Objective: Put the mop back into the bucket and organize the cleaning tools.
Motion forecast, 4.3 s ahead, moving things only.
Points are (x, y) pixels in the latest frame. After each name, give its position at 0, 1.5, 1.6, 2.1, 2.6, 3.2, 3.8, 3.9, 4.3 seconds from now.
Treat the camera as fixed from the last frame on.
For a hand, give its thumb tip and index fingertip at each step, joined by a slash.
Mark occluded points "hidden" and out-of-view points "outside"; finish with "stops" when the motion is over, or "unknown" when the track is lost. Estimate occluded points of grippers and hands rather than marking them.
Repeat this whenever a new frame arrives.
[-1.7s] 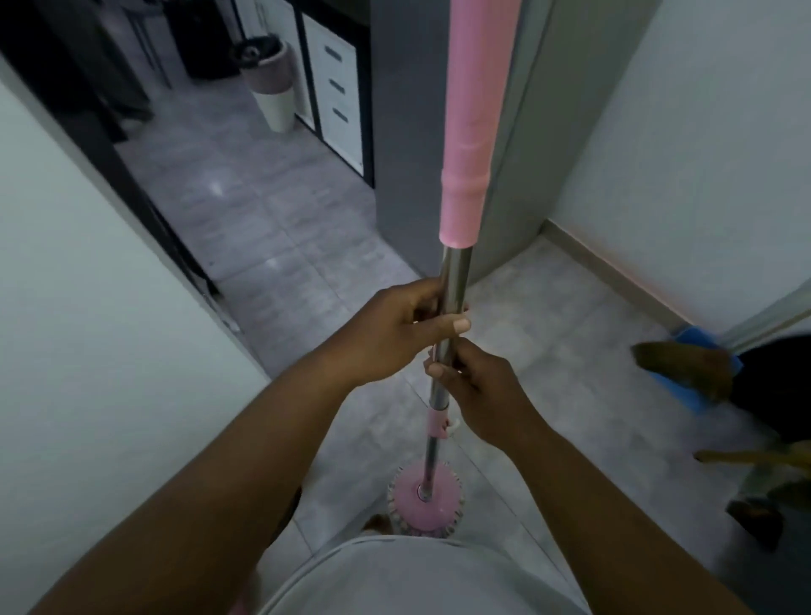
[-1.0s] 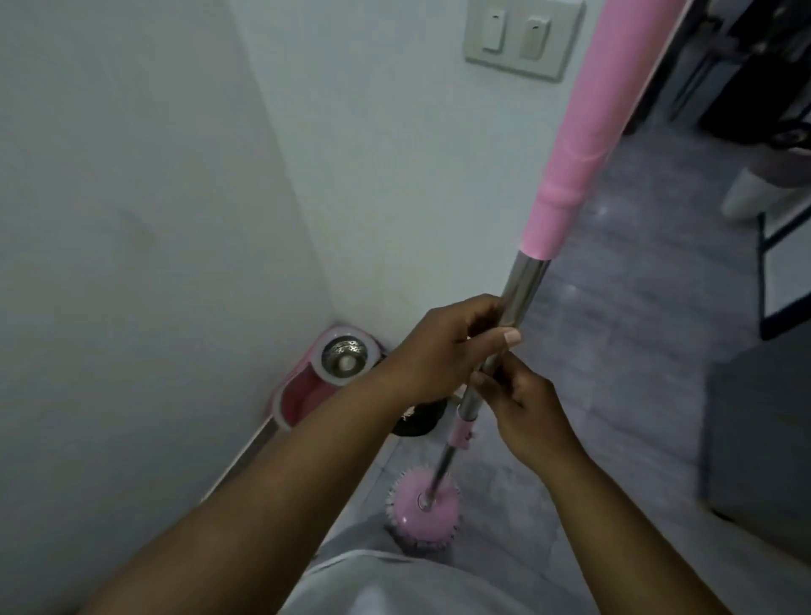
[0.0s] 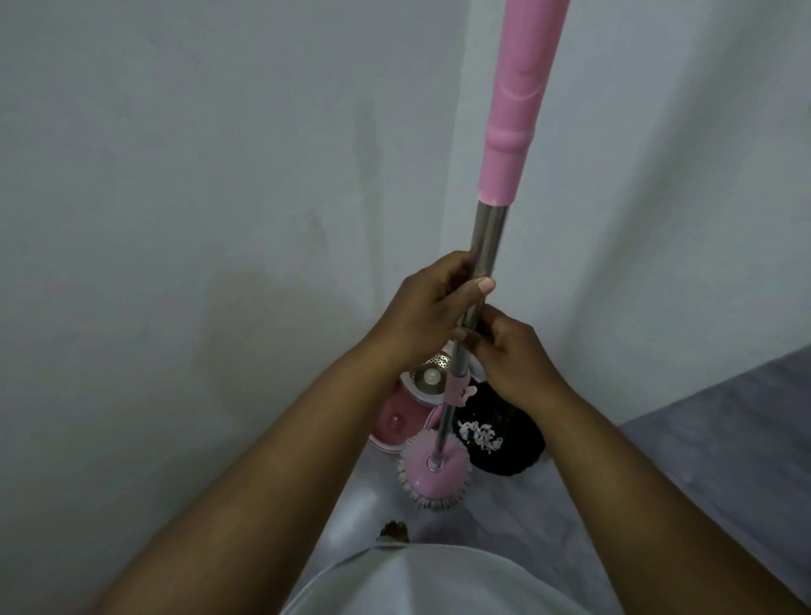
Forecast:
pink spin mop: (456, 388) (445, 272) stops
left hand: (481, 278)/(484, 272) (459, 184)/(460, 188) (460, 190)/(461, 193) (459, 197)/(457, 197) (443, 225)/(436, 220) (427, 351)/(439, 332) (505, 528)/(525, 513) (532, 584)/(556, 573) outside
right hand: (456, 322)/(452, 316) (445, 221)/(443, 220) (448, 226)/(445, 226) (447, 231)/(446, 229) (475, 246)/(482, 240) (490, 378)/(495, 369) outside outside outside

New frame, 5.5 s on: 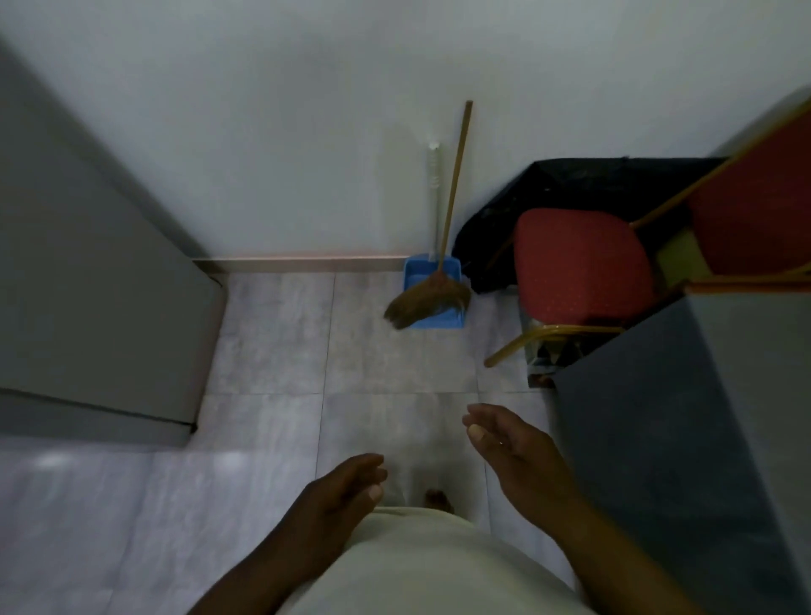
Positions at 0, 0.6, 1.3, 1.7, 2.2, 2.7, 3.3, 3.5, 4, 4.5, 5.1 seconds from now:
straw broom with wooden handle: (445, 243) (445, 243) (445, 243) (445, 243) (447, 247) (446, 237) (413, 215) (396, 223) (320, 264) (234, 343) (192, 480)
blue dustpan with white handle: (428, 270) (428, 270) (428, 270) (428, 270) (433, 275) (429, 267) (396, 260) (385, 264) (328, 307) (265, 377) (249, 487)
left hand: (376, 491)/(383, 459) (399, 230)/(406, 221) (437, 180)/(439, 180) (437, 164)/(428, 170) (445, 159)/(435, 161) (429, 147)/(420, 146) (384, 104)/(378, 103) (360, 114)/(354, 112) (233, 168)/(227, 171) (92, 296)/(81, 302) (0, 530)/outside
right hand: (472, 430)/(465, 408) (486, 272)/(484, 263) (473, 158)/(470, 167) (460, 148)/(466, 155) (455, 151)/(453, 152) (452, 129)/(448, 131) (407, 77)/(402, 78) (375, 86)/(371, 91) (234, 133)/(230, 140) (70, 262)/(73, 268) outside

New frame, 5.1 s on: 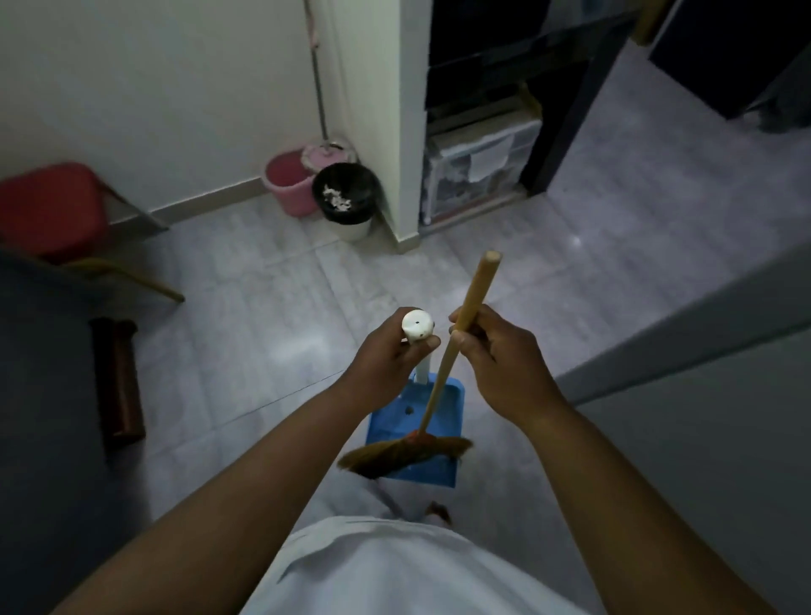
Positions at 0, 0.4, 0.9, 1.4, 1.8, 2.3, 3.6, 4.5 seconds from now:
straw broom with wooden handle: (435, 396) (328, 305) (231, 188) (180, 86) (148, 44) (151, 45) (174, 84) (173, 85)
blue dustpan with white handle: (413, 407) (313, 327) (214, 208) (172, 111) (149, 75) (147, 69) (170, 100) (168, 98)
left hand: (427, 333)/(425, 322) (304, 249)/(302, 243) (197, 142)/(193, 139) (144, 55)/(140, 54) (126, 27)/(125, 28) (135, 38)/(131, 38) (162, 68)/(159, 73) (157, 67)/(155, 80)
right hand: (450, 324)/(443, 322) (313, 234)/(308, 231) (220, 122)/(218, 125) (156, 19)/(156, 25) outside (145, 12)/(144, 15) (165, 53)/(168, 59) (167, 61)/(177, 63)

